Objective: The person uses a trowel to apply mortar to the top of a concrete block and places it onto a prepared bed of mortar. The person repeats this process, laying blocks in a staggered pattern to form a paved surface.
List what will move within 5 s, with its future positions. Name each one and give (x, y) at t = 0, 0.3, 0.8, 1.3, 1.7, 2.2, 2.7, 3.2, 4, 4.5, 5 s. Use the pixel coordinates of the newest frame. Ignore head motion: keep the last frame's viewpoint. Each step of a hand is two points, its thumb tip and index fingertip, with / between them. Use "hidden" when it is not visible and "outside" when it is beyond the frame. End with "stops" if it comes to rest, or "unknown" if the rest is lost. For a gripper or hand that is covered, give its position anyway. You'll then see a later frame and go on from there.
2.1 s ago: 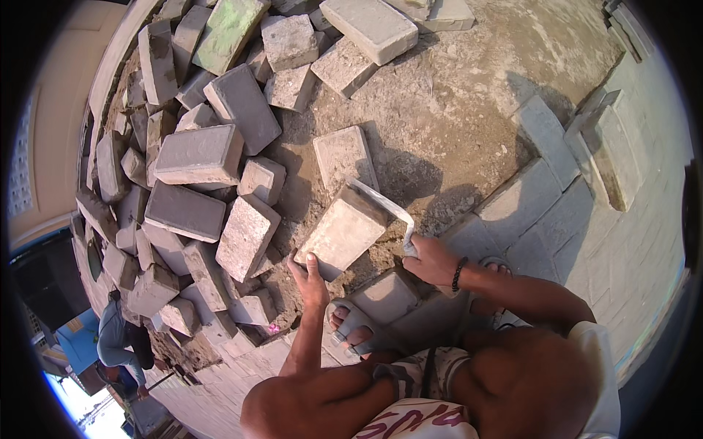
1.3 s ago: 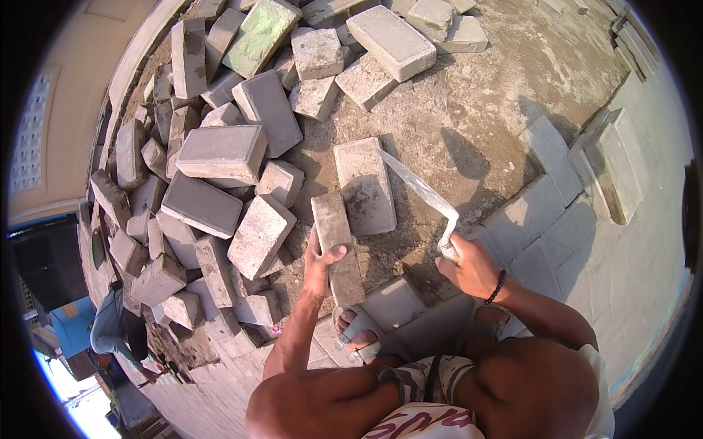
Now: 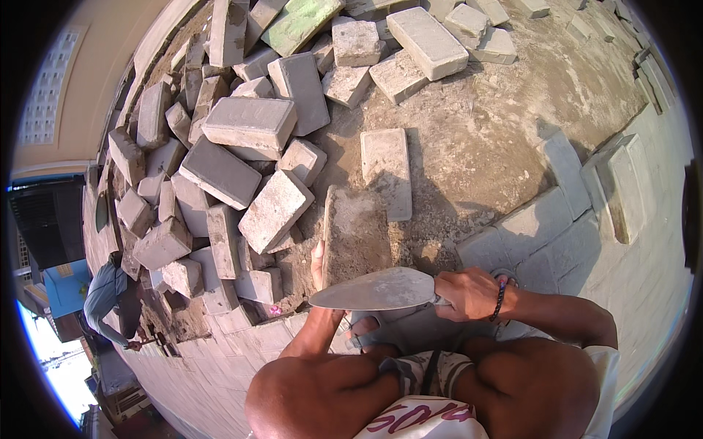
metal trowel with wooden handle: (384, 290) (426, 182) (475, 145) (630, 248) (642, 252) (552, 207) (505, 215) (463, 194) (387, 192) (430, 214) (432, 142)
dirt-caked concrete paving block: (357, 236) (354, 257) (359, 261) (512, 229) (585, 203) (583, 210) stops
gray concrete paving block: (387, 172) (387, 172) (387, 172) (387, 172) (387, 172) (387, 172) (381, 168) (364, 192) (358, 194) (364, 181) (365, 182)
left hand: (316, 243)/(341, 230) (314, 251)/(340, 239) (332, 257)/(352, 240) (467, 252)/(522, 218) (570, 239)/(599, 235) (378, 240)/(342, 199) (403, 217)/(358, 182) (361, 221)/(341, 148) (372, 231)/(312, 175) (392, 212)/(333, 153) (390, 216)/(343, 151)
right hand: (438, 309)/(437, 290) (447, 240)/(457, 221) (486, 210)/(492, 201) (588, 272)/(591, 272) (603, 272)/(605, 270) (523, 268)/(528, 260) (487, 279)/(490, 273) (472, 261)/(474, 253) (414, 249)/(418, 237) (483, 233)/(479, 220) (480, 186)/(479, 169)

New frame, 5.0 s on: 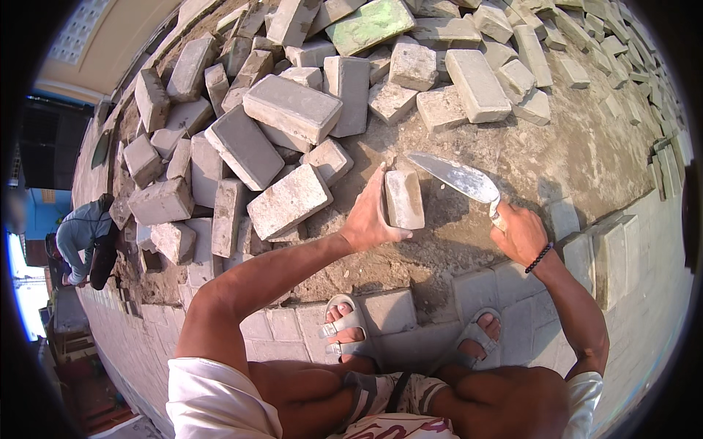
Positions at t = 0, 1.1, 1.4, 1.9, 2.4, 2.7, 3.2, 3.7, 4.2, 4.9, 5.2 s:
metal trowel with wooden handle: (464, 180) (446, 202) (455, 230) (387, 265) (427, 215) (390, 259) (414, 236) (389, 278) (402, 245) (402, 239) (434, 212)
gray concrete paving block: (403, 200) (405, 196) (400, 224) (397, 221) (371, 241) (376, 240) (377, 237) (381, 229) (378, 241) (345, 253) (344, 254)
left hand: (410, 237)/(381, 164) (424, 223)/(379, 166) (381, 255)/(374, 208) (361, 266)/(348, 225) (347, 284)/(326, 249) (358, 283)/(338, 248) (365, 278)/(342, 241) (369, 278)/(344, 242) (364, 280)/(340, 248) (342, 280)/(324, 260) (343, 277)/(327, 254)
right hand: (495, 230)/(498, 215) (458, 260)/(461, 250) (470, 279)/(473, 265) (417, 309)/(422, 295) (441, 262)/(447, 255) (417, 304)/(423, 289) (435, 294)/(442, 279) (425, 323)/(430, 306) (424, 289)/(432, 277) (428, 277)/(430, 260) (442, 265)/(444, 261)

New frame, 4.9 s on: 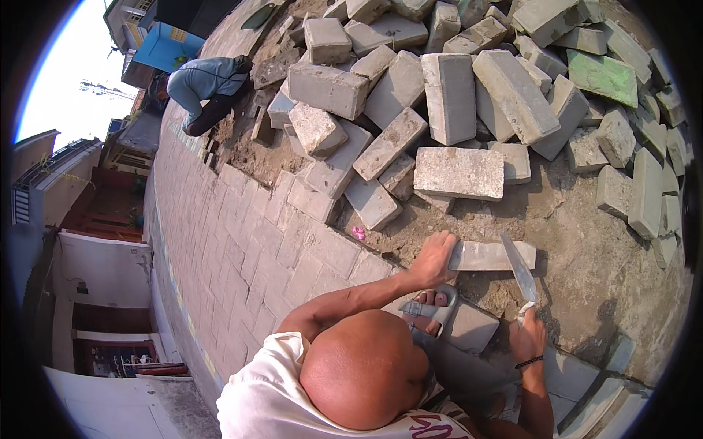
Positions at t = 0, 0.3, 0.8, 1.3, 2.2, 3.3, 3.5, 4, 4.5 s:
metal trowel with wooden handle: (522, 274) (560, 271) (533, 271) (532, 271) (553, 281) (568, 288) (539, 297) (558, 296) (560, 287)
gray concrete paving block: (491, 257) (489, 257) (492, 253) (488, 254) (487, 272) (500, 272) (489, 274) (505, 277) (503, 275)
left hand: (453, 272)/(454, 245) (454, 269)/(457, 241) (477, 277)/(508, 254) (468, 268)/(485, 228) (465, 294)/(486, 267) (481, 257)/(471, 248) (469, 258)/(461, 250) (477, 250)/(465, 241) (496, 262)/(485, 241)
right hand: (517, 321)/(528, 308) (534, 319)/(536, 317) (507, 317)/(507, 323) (513, 315)/(517, 317) (567, 336)/(575, 321) (550, 338)/(557, 328) (532, 348)/(542, 338) (544, 341)/(556, 334) (544, 333)/(554, 321)

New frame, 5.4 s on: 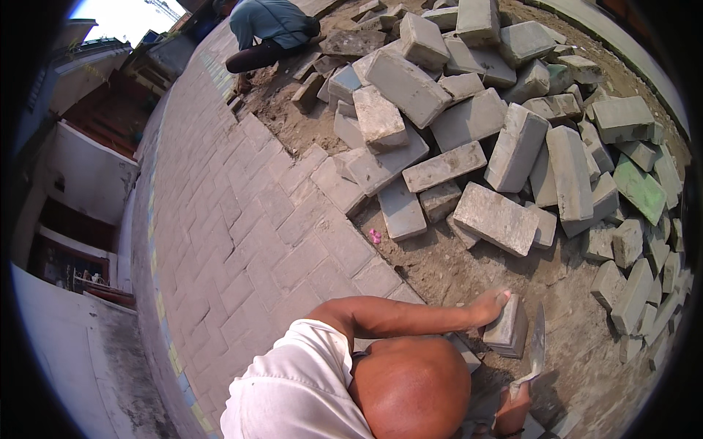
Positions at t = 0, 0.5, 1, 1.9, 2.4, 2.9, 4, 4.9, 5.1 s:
metal trowel with wooden handle: (537, 347) (525, 350) (525, 358) (530, 365) (500, 356) (535, 367) (569, 345) (515, 358) (544, 359)
gray concrete paving block: (506, 326) (506, 327) (505, 333) (508, 340) (494, 335) (507, 319) (505, 366) (490, 349) (494, 347)
left hand: (512, 292)/(510, 292) (522, 296)/(514, 301) (526, 312)/(516, 308) (527, 322)/(516, 328) (514, 319)/(492, 323) (467, 327)/(498, 289) (492, 345)/(496, 332) (460, 363)/(498, 320) (475, 359)/(500, 322)
right hand: (503, 390)/(512, 382) (501, 391)/(509, 389) (497, 394)/(507, 384) (494, 400)/(503, 393) (472, 395)/(480, 393) (496, 401)/(498, 400) (521, 393)/(520, 365) (497, 407)/(507, 395) (515, 402)/(523, 397)

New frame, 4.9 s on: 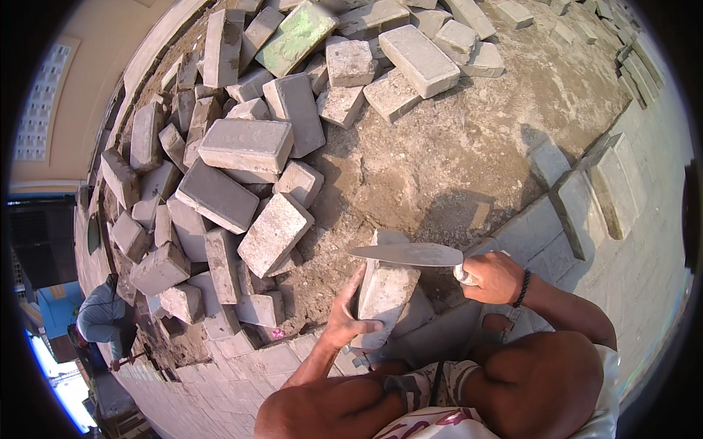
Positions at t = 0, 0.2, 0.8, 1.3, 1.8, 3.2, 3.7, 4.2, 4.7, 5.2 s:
metal trowel with wooden handle: (415, 255) (439, 209) (406, 273) (501, 188) (508, 188) (550, 219) (530, 237) (518, 224) (481, 237) (407, 200)
gray concrete paving block: (386, 290) (381, 288) (364, 265) (372, 279) (400, 284) (588, 212) stops
smooth gray concrete paving block: (245, 145) (245, 145) (245, 145) (245, 145) (245, 145) (245, 145) (240, 145) (287, 228) (334, 286) (228, 256)
left hand: (382, 330)/(364, 267) (376, 322)/(366, 267) (325, 282)/(353, 264) (364, 304)/(397, 278) (379, 319)/(403, 277) (297, 237)/(274, 222) (280, 139)/(274, 152) (279, 241)/(271, 229) (331, 312)/(309, 280) (231, 279)/(203, 246)
right hand: (469, 284)/(461, 267) (477, 254)/(478, 239) (444, 285)/(441, 266) (502, 245)/(504, 240) (513, 247)/(515, 237) (524, 278)/(526, 265) (506, 297)/(506, 287) (504, 290)/(508, 277) (487, 298)/(490, 284) (437, 271)/(442, 247)

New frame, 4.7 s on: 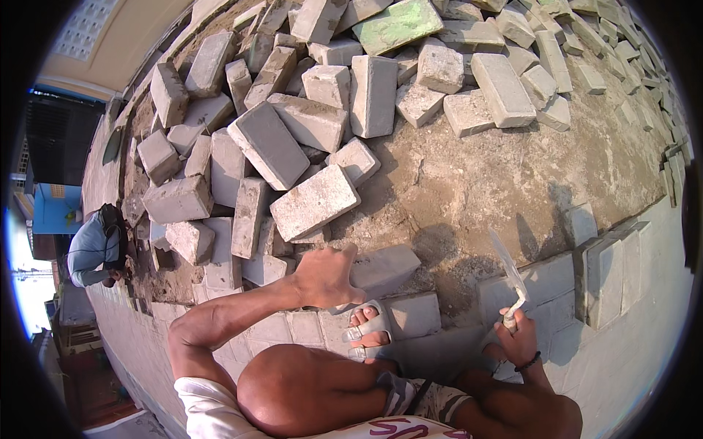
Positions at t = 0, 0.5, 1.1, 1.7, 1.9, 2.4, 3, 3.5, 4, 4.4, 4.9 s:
metal trowel with wooden handle: (510, 270) (464, 213) (360, 182) (369, 167) (367, 159) (345, 201) (324, 202) (325, 192) (314, 128) (323, 186) (333, 129)
smooth gray concrete paving block: (379, 271) (284, 207) (281, 205) (253, 210) (254, 202) (260, 184) (261, 178) (265, 175) (266, 183) (264, 178) (266, 183)
left hand: (358, 296)/(344, 258) (270, 232)/(249, 188) (286, 236)/(246, 210) (283, 229)/(246, 190) (280, 202)/(250, 170) (257, 153)/(261, 142) (246, 152)/(264, 139) (247, 150)/(265, 134) (252, 150)/(271, 135) stops
right hand: (497, 327)/(503, 315) (471, 287)/(481, 266) (384, 229)/(394, 216) (397, 228)/(404, 214) (406, 237)/(412, 214) (348, 263)/(354, 256) (398, 227)/(393, 205) (395, 217)/(394, 190) (386, 195)/(390, 170) (395, 223)/(393, 195) (406, 176)/(406, 151)

